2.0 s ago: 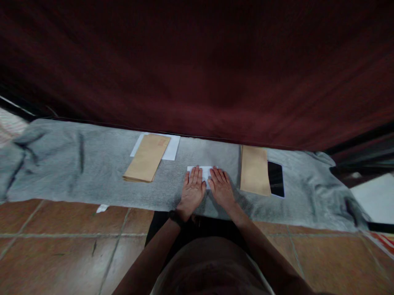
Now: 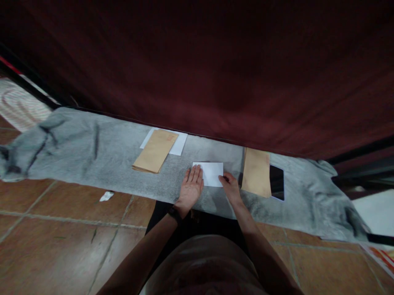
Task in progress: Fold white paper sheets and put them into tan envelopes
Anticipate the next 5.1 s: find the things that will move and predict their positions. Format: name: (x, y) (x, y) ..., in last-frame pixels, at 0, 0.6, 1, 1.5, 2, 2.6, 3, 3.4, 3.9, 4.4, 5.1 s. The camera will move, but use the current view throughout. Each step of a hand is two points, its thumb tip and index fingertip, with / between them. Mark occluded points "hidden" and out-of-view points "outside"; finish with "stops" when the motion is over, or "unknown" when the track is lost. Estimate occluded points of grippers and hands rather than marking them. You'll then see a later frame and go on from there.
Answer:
left hand: (202, 182)/(204, 169) (206, 175)/(209, 174) (196, 175)/(195, 166) (204, 185)/(204, 171) (208, 197)/(204, 180) (197, 191)/(196, 177) (196, 189)/(195, 177) (205, 184)/(204, 172) (199, 183)/(195, 170) (196, 184)/(192, 170) (193, 186)/(193, 172)
right hand: (220, 176)/(219, 178) (207, 190)/(204, 179) (208, 189)/(206, 179) (210, 189)/(208, 179) (212, 190)/(212, 179) (218, 196)/(222, 183) (212, 187)/(212, 176) (209, 182)/(208, 172) (212, 182)/(215, 171) (220, 184)/(222, 173) (222, 186)/(223, 172)

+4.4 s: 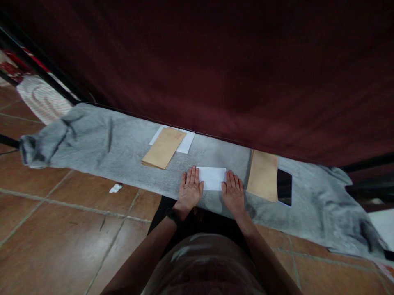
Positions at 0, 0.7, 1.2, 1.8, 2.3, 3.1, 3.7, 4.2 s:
left hand: (201, 183)/(198, 169) (198, 184)/(198, 170) (199, 185)/(201, 173) (215, 193)/(215, 178) (210, 193)/(205, 177) (204, 190)/(202, 176) (209, 184)/(209, 172) (204, 181)/(201, 168)
right hand: (225, 184)/(227, 173) (227, 186)/(229, 172) (212, 193)/(212, 182) (216, 194)/(216, 182) (215, 193)/(216, 181) (210, 182)/(210, 173) (213, 182)/(213, 172) (212, 181)/(215, 171)

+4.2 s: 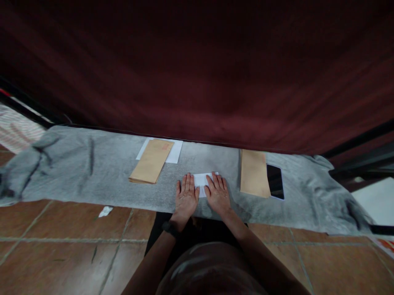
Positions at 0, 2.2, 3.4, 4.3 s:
tan envelope: (151, 161) (147, 169) (177, 192) (182, 193)
left hand: (197, 189)/(193, 176) (141, 181)/(135, 185) (199, 210)/(196, 217) (198, 209)/(200, 180)
right hand: (206, 188)/(207, 177) (215, 190)/(215, 178) (206, 195)/(202, 198) (210, 195)/(208, 197)

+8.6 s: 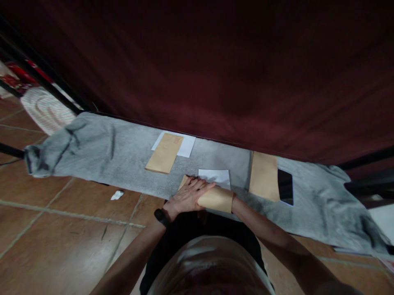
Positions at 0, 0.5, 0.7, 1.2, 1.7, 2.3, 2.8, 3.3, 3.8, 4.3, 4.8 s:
folded white paper sheet: (215, 179) (215, 179) (215, 179) (215, 179) (219, 178) (214, 180) (223, 179) (222, 180) (221, 181) (220, 180) hidden
tan envelope: (207, 195) (206, 195) (205, 195) (193, 189) (190, 187) (179, 187) (178, 187) (179, 186) (184, 186) (193, 187) (194, 188)
left hand: (204, 207)/(215, 184) (205, 208)/(216, 185) (205, 208)/(215, 184) (194, 199)/(198, 175) (192, 196)/(193, 174) (182, 194)/(180, 174) (182, 196)/(181, 174) (185, 195)/(183, 173) (189, 196)/(188, 173) (196, 200)/(198, 176) (197, 201)/(199, 176)

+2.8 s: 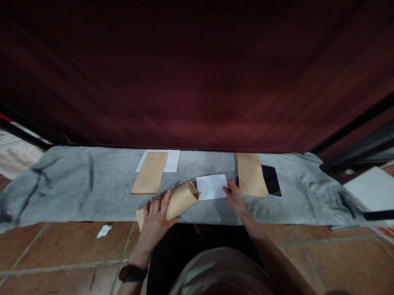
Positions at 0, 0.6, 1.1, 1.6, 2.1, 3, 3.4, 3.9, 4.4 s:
tan envelope: (168, 206) (169, 204) (174, 203) (184, 202) (185, 203) (185, 202) (190, 191) (197, 179) (198, 185)
left hand: (174, 214)/(169, 192) (177, 212)/(170, 191) (182, 212)/(176, 189) (190, 215)/(187, 189) (190, 215)/(188, 189) (192, 215)/(188, 190) (190, 209)/(183, 188) (205, 201)/(200, 199) unknown
right hand: (224, 187)/(223, 186) (223, 187)/(223, 191) (220, 187)/(220, 194) (210, 191)/(206, 196) (208, 195)/(205, 200) (212, 196)/(212, 192) (213, 194)/(211, 193) (210, 197)/(208, 191) (218, 196)/(217, 190)

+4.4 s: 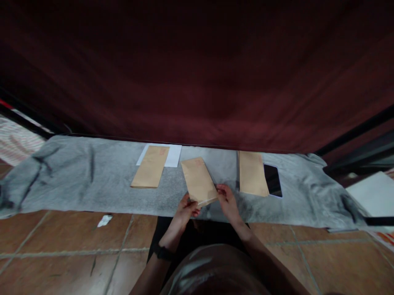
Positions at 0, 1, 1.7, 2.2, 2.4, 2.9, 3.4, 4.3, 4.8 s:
right hand: (219, 193)/(217, 187) (209, 200)/(205, 191) (210, 200)/(205, 194) (210, 201)/(206, 197) (210, 201)/(206, 197) (206, 196)/(200, 189) (201, 173)/(197, 166) (208, 195)/(203, 183) (211, 210)/(204, 197)

